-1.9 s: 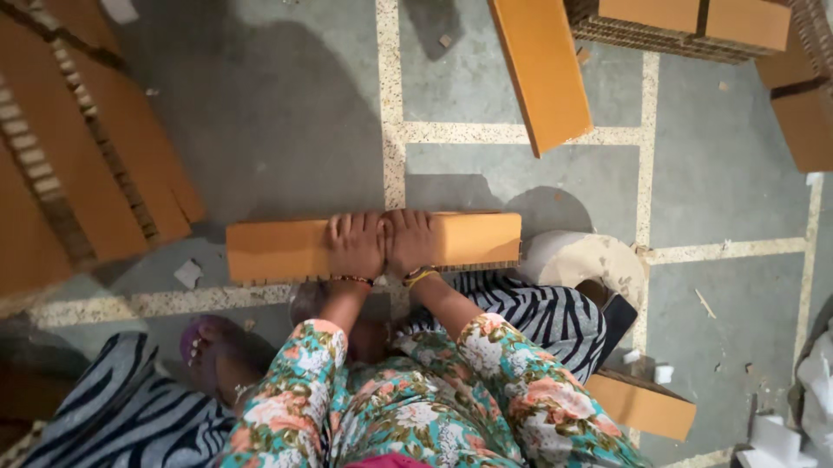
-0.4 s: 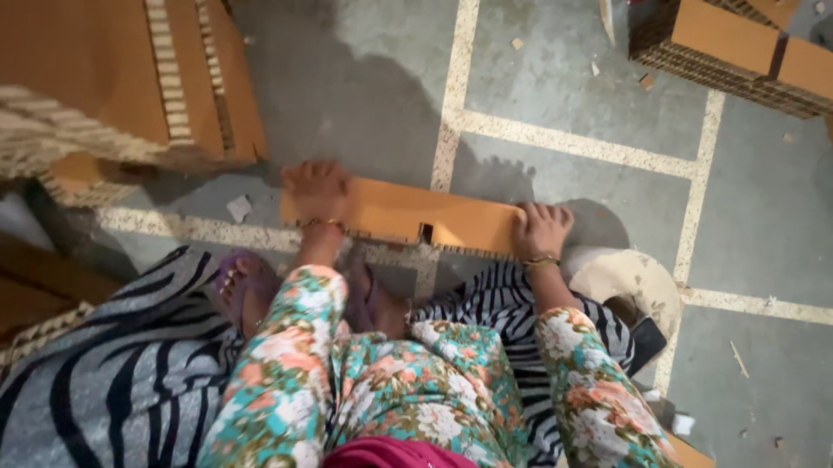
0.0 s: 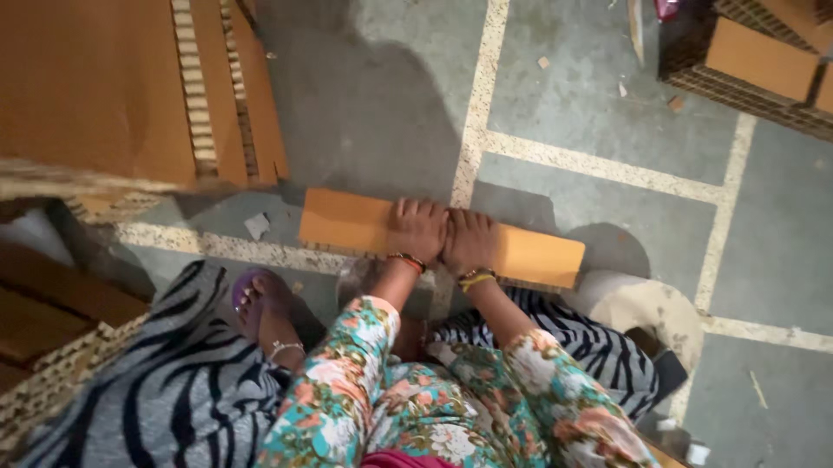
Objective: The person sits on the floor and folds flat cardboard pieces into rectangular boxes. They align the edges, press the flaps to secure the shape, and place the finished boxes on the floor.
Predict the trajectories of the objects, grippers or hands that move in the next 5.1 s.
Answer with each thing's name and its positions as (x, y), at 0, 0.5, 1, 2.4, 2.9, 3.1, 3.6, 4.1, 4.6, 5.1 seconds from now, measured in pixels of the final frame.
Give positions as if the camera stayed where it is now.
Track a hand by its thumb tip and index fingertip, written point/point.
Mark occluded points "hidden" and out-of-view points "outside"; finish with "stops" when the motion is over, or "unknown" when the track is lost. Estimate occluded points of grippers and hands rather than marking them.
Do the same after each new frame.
left hand: (444, 218)/(437, 212) (446, 213)/(437, 210) (346, 184)/(337, 188) (457, 222)/(449, 215) (455, 222)/(448, 216) (427, 219)/(420, 208) (324, 188)/(316, 188) (327, 180)/(309, 171) (294, 175)/(285, 175) (291, 179)/(290, 189)
right hand: (447, 223)/(451, 210) (449, 222)/(450, 211) (547, 231)/(549, 231) (461, 226)/(465, 218) (458, 225)/(461, 216) (475, 228)/(477, 216) (546, 235)/(548, 235) (570, 224)/(584, 221) (610, 227)/(605, 236) (591, 243)/(583, 248)

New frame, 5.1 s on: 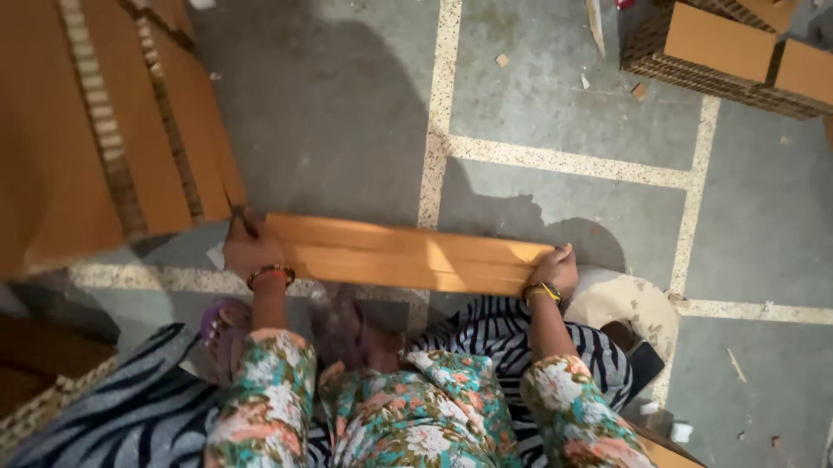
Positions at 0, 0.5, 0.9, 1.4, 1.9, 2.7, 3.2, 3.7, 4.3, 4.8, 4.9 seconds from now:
left hand: (250, 207)/(252, 215) (267, 206)/(247, 199) (424, 246)/(421, 229) (423, 246)/(420, 228) (332, 219)/(324, 218) (292, 203)/(284, 210) (417, 242)/(408, 228) (417, 237)/(409, 226) (297, 223)/(293, 213) (305, 221)/(294, 207) (307, 221)/(294, 208)
right hand: (565, 244)/(558, 248) (550, 236)/(561, 229) (429, 237)/(432, 229) (426, 240)/(431, 232) (493, 238)/(498, 232) (538, 238)/(541, 239) (416, 241)/(421, 231) (415, 235)/(417, 228) (532, 235)/(536, 236) (539, 232)/(536, 238) (540, 232)/(536, 238)

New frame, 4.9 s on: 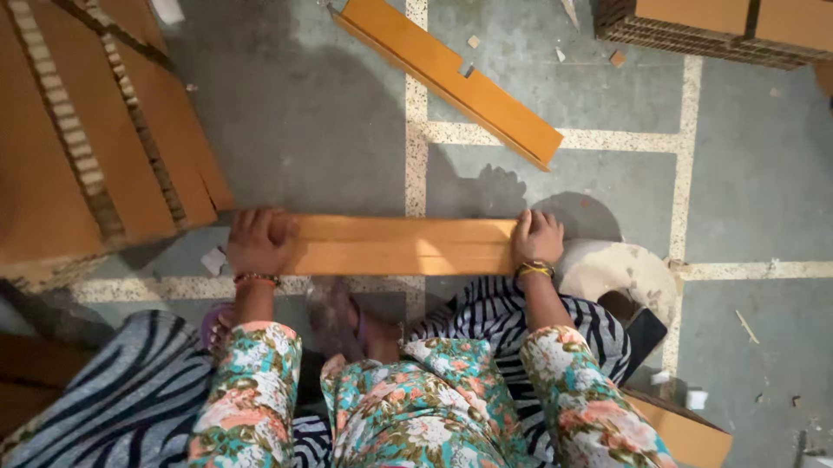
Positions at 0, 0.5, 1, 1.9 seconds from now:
left hand: (293, 224)/(279, 212) (406, 237)/(399, 217) (405, 237)/(400, 219) (265, 215)/(265, 209)
right hand: (527, 212)/(525, 218) (405, 233)/(408, 217) (406, 235)/(410, 222) (533, 206)/(528, 215)

